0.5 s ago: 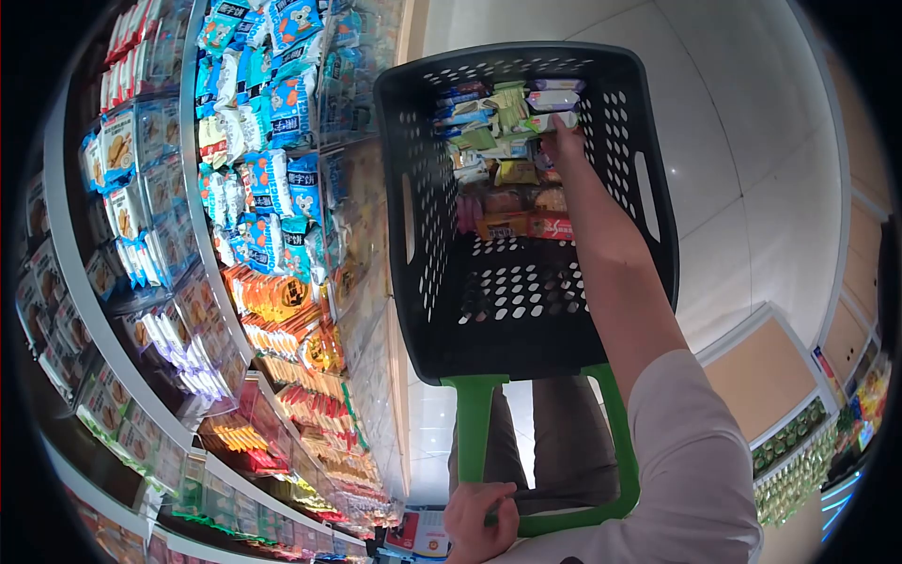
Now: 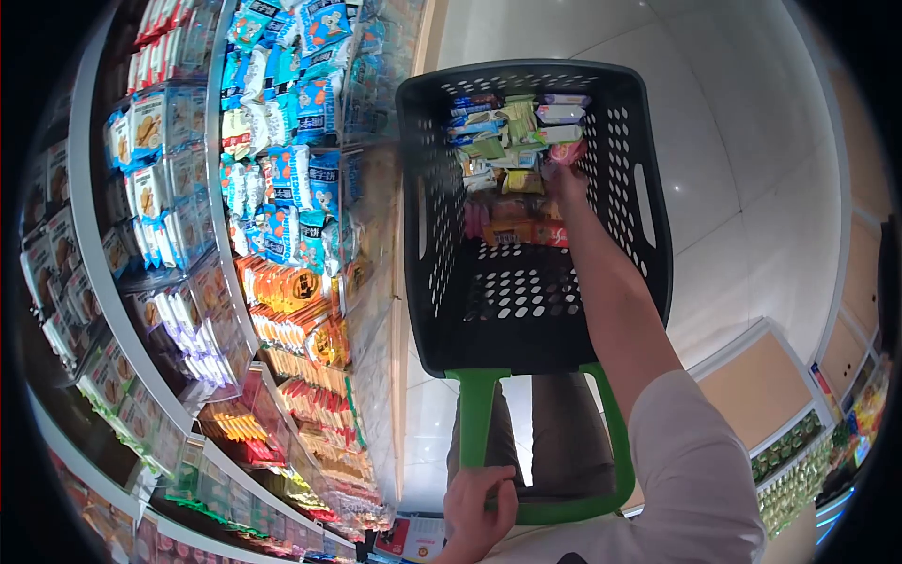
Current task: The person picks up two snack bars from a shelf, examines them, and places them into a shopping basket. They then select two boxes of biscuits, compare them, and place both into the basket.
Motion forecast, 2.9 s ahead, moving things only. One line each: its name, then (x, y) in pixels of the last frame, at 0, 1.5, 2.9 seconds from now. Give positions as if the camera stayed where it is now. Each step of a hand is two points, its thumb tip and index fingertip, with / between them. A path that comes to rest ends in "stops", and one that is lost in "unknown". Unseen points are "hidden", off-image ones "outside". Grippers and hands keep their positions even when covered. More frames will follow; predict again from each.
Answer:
black shopping basket with green handle: (533, 226) (550, 446) (494, 529)
right hand: (553, 161)/(558, 157) (526, 529)/(531, 525) (497, 525)/(503, 523)

